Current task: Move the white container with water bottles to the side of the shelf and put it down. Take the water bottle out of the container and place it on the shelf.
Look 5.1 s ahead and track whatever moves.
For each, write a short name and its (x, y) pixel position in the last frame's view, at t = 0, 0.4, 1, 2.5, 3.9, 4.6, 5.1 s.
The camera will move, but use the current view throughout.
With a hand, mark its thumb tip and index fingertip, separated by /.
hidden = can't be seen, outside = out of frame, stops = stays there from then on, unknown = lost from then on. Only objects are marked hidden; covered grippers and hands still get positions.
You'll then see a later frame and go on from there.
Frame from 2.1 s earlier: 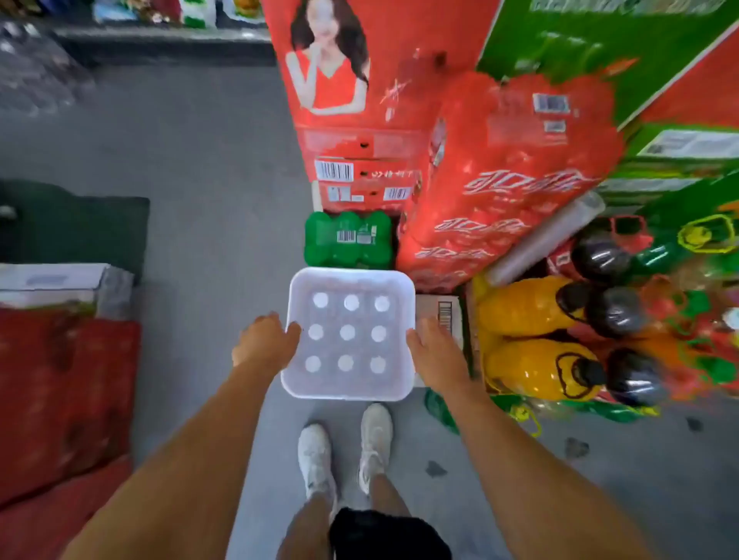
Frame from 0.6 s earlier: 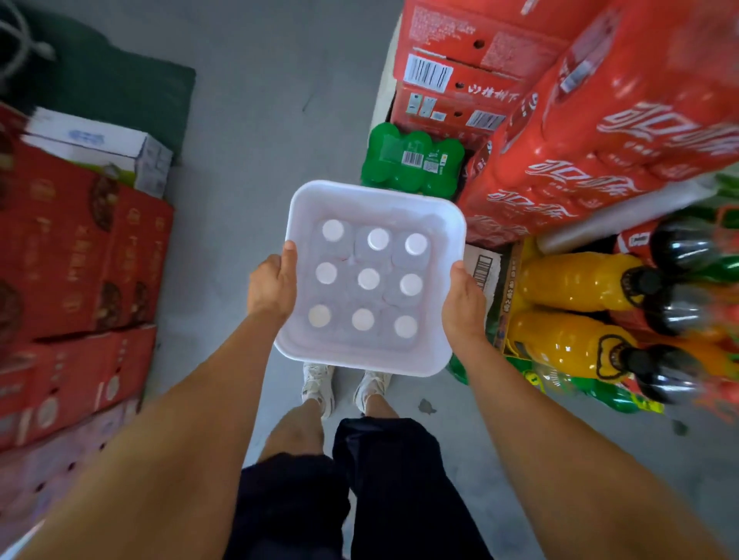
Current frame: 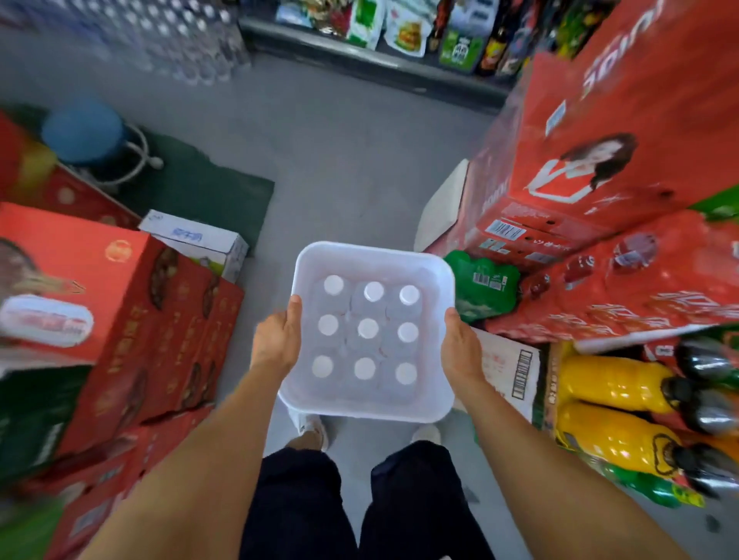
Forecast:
white plastic container: (368, 331) (287, 224) (226, 52) outside (228, 84) stops
water bottle with red and white label: (324, 364) (227, 249) (189, 59) outside (199, 56) (196, 50) (188, 39)
water bottle with red and white label: (365, 366) (278, 256) (237, 75) outside (209, 82) (206, 75) hidden
water bottle with red and white label: (404, 371) (319, 256) (268, 59) outside (215, 96) (211, 88) (209, 87)
water bottle with red and white label: (405, 333) (320, 221) (255, 33) outside (233, 93) (227, 84) (224, 84)
water bottle with red and white label: (367, 330) (281, 223) (226, 51) outside (228, 81) (223, 74) (221, 73)
left hand: (294, 293)/(298, 329) (188, 171)/(203, 215) outside/(148, 46) outside (217, 32)/(215, 44) (207, 27)/(201, 30) (175, 16)/(179, 18)
right hand: (454, 308)/(437, 323) (356, 173)/(346, 197) outside outside (240, 85)/(229, 85) (226, 70)/(237, 76) (188, 38)/(200, 42)

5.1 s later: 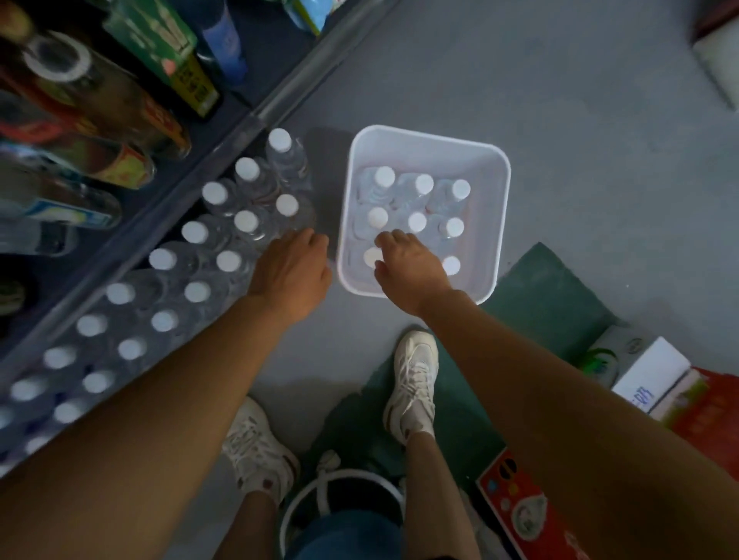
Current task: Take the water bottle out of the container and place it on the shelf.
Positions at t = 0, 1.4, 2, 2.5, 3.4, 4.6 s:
water bottle with red and white label: (368, 257) (365, 261) (325, 293) outside hidden hidden
left hand: (320, 258)/(314, 251) (317, 256)/(308, 233) (231, 310)/(222, 251) unknown
right hand: (378, 256)/(378, 234) (357, 251)/(366, 225) (269, 263)/(311, 204) unknown

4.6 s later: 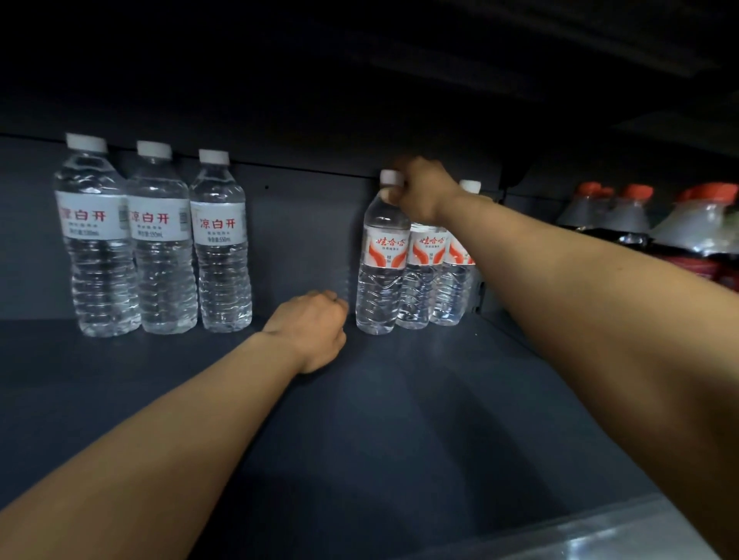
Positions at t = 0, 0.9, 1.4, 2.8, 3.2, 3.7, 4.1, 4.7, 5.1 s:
water bottle with red and white label: hidden hidden hidden hidden hidden hidden (530, 316) (334, 253) (334, 255)
right hand: (382, 187)/(390, 174) outside unknown

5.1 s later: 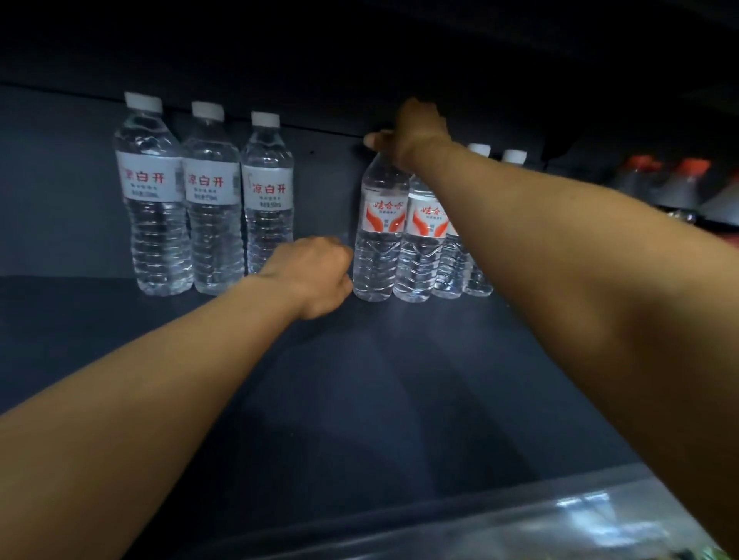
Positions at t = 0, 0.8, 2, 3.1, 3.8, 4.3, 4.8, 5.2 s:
left hand: (348, 268)/(339, 261) (364, 286)/(353, 275) (411, 314)/(395, 301) unknown
right hand: (367, 136)/(394, 121) (389, 281)/(421, 287) (478, 339)/(475, 331) unknown

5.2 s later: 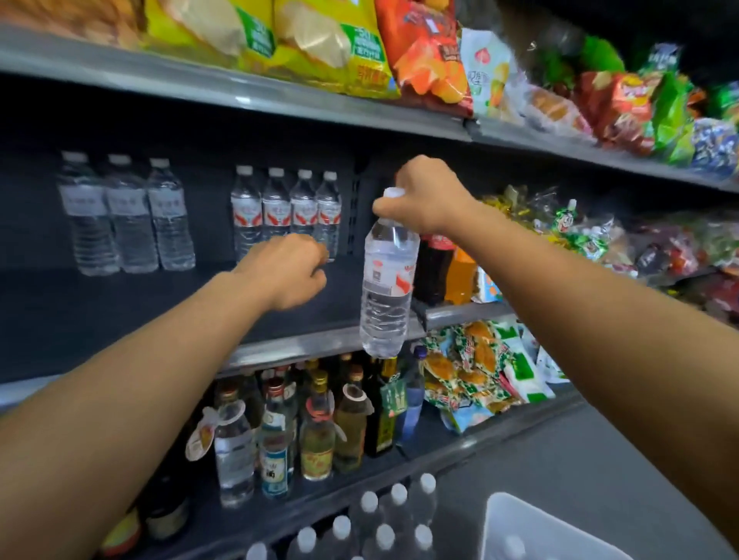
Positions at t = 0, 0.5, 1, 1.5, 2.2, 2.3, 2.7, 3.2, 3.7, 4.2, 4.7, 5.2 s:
water bottle with red and white label: (388, 277) (348, 243) (342, 230) stops
water bottle with red and white label: outside outside outside outside outside outside outside outside outside outside (597, 499) (403, 271)
left hand: (318, 267)/(317, 263) (303, 248)/(297, 250) (309, 251)/(304, 252) (311, 261)/(307, 258) (316, 258)/(314, 254) (327, 261)/(323, 259) (405, 345)/(399, 338) (530, 558)/(524, 546) outside outside/(552, 555) (504, 421)/(494, 413) (332, 254)/(335, 246)
right hand: (380, 204)/(416, 199) (343, 196)/(348, 194) (341, 185)/(339, 186) (340, 182)/(333, 178) (358, 206)/(356, 190) (366, 225)/(362, 216) (436, 351)/(431, 339) outside outside outside (595, 416)/(586, 401) (412, 195)/(409, 196)

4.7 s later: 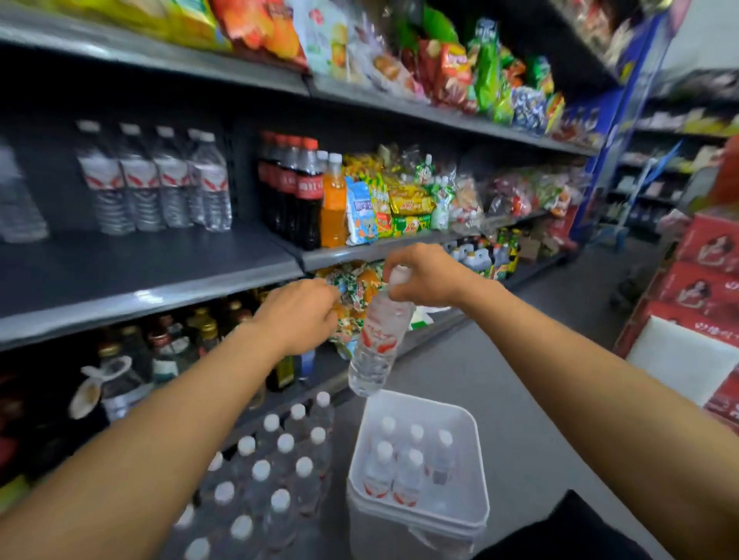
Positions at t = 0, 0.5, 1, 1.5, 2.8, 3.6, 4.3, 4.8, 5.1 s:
water bottle with red and white label: (381, 335) (240, 200) (187, 190) (181, 183) stops
water bottle with red and white label: (408, 479) (408, 479) (408, 479) (408, 479) (408, 479) (408, 479) (413, 466) (386, 345) (324, 260)
left hand: (334, 307)/(331, 305) (178, 192)/(183, 187) (151, 205)/(149, 204) (151, 216)/(152, 215) (248, 256)/(249, 252) (401, 424)/(402, 422) (382, 419)/(384, 415) (351, 319)/(350, 315) (278, 243)/(281, 237)
right hand: (390, 291)/(387, 283) (242, 136)/(239, 137) (179, 141)/(177, 142) (170, 137)/(170, 143) (281, 274)/(279, 264) (423, 450)/(424, 431) (407, 439)/(415, 426) (381, 305)/(400, 303) (318, 208)/(340, 210)

